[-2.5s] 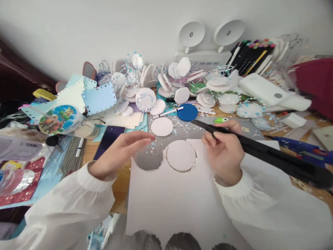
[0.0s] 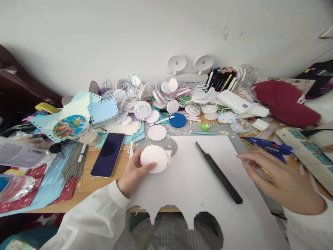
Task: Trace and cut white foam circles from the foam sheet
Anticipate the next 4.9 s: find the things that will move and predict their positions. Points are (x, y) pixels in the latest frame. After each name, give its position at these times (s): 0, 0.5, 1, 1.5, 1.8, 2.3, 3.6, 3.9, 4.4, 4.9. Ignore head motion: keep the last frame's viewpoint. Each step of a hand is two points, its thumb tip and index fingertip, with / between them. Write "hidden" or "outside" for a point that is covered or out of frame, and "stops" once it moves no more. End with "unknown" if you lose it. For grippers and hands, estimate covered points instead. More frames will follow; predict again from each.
black utility knife: (221, 174) (212, 157) (195, 141) (184, 161) (181, 159) (183, 158) (182, 159) (184, 154) (185, 155) (206, 142)
white foam circle: (155, 159) (168, 161) (173, 156) (168, 152) (170, 155) (170, 156) (172, 159) (170, 159) (171, 155) (169, 160)
left hand: (156, 162)/(151, 152) (170, 165)/(163, 145) (178, 167)/(172, 142) (176, 163)/(167, 143) (176, 170)/(171, 148) (173, 169)/(171, 149) (174, 171)/(173, 151) (171, 171)/(173, 151) (180, 169)/(175, 149) (178, 175)/(171, 151)
right hand: (241, 167)/(233, 158) (200, 153)/(201, 154) (184, 146)/(185, 145) (184, 164)/(187, 159) (181, 163)/(185, 158) (180, 162)/(185, 159) (177, 163)/(183, 160) (180, 157)/(184, 156) (180, 159)/(185, 156) (199, 141)/(204, 145)

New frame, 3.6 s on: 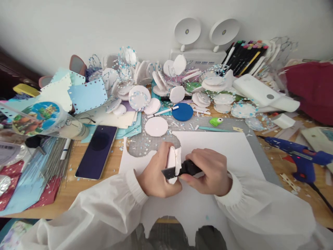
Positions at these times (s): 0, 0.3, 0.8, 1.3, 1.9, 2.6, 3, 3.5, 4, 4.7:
black utility knife: (187, 168) (190, 161) (191, 164) (221, 145) (217, 152) (208, 142) (206, 148) (191, 172) (192, 170) (192, 165)
left hand: (175, 179)/(175, 155) (171, 179)/(175, 154) (183, 181)/(178, 152) (181, 188)/(172, 155) (190, 185)/(175, 141) (186, 172)/(186, 147) (186, 182)/(179, 148) (185, 186)/(179, 151) (184, 184)/(181, 151) (186, 186)/(184, 158)
right hand: (181, 175)/(187, 166) (184, 167)/(189, 161) (185, 170)/(190, 163) (211, 143)/(215, 148) (209, 151)/(211, 149) (195, 141)/(205, 143) (194, 151)/(202, 151) (187, 181)/(191, 170) (187, 179)/(192, 170) (186, 173)/(191, 164)

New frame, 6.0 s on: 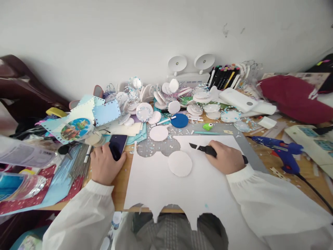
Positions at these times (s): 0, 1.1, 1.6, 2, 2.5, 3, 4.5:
black utility knife: (211, 151) (212, 151) (212, 151) (211, 150) (209, 149) (205, 145) (212, 141)
white foam circle: (180, 164) (180, 164) (180, 164) (180, 164) (180, 164) (170, 158) (170, 142)
left hand: (124, 153)/(109, 144) (126, 146)/(108, 140) unknown
right hand: (208, 150)/(210, 150) (208, 150)/(210, 150) (208, 150)/(210, 150) (208, 149)/(209, 149) (205, 148)/(209, 148) (197, 144)/(189, 135) (193, 139)/(189, 128)

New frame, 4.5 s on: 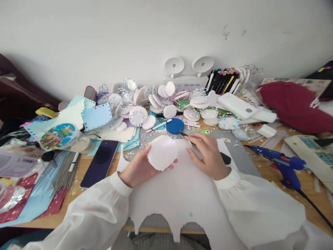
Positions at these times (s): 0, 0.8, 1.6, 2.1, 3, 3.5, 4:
white foam circle: (162, 153) (168, 170) (174, 174) (168, 187) (167, 175) (166, 174) (167, 177)
white foam circle: hidden (169, 166) (175, 173) (171, 182) (171, 171) (168, 168) (171, 171)
left hand: (152, 144)/(171, 144) (164, 168)/(175, 159) (164, 173)/(178, 175) (161, 189)/(184, 175) (162, 175)/(180, 161) (161, 184)/(179, 161) (164, 193)/(176, 154)
right hand: (187, 149)/(184, 138) (189, 175)/(175, 177) (182, 168)/(183, 171) (178, 174)/(174, 166) (177, 188)/(173, 155) (179, 189)/(180, 151) (173, 195)/(177, 154)

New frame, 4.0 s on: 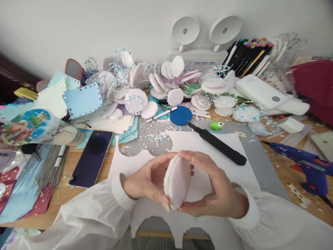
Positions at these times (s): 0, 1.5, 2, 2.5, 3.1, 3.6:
white foam circle: (180, 182) (202, 161) stops
blue hot glue gun: (307, 162) (307, 162) (308, 163) (280, 166) (229, 172) (231, 170)
left hand: (170, 215)/(185, 156) (153, 183)/(184, 158) (153, 193)/(183, 159) (161, 192)/(177, 151) (167, 203)/(178, 154) (167, 208)/(182, 157)

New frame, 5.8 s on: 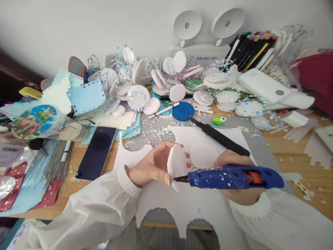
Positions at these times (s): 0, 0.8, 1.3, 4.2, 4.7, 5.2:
white foam circle: (178, 166) (171, 161) (172, 161) (169, 165) (172, 169) (173, 173)
blue hot glue gun: hidden (234, 176) (238, 172) (240, 161) (242, 162) hidden
left hand: (172, 184)/(180, 149) (157, 171)/(176, 141) (159, 172)/(176, 141) (151, 174)/(178, 143) (151, 177)/(182, 149) (155, 173)/(185, 153)

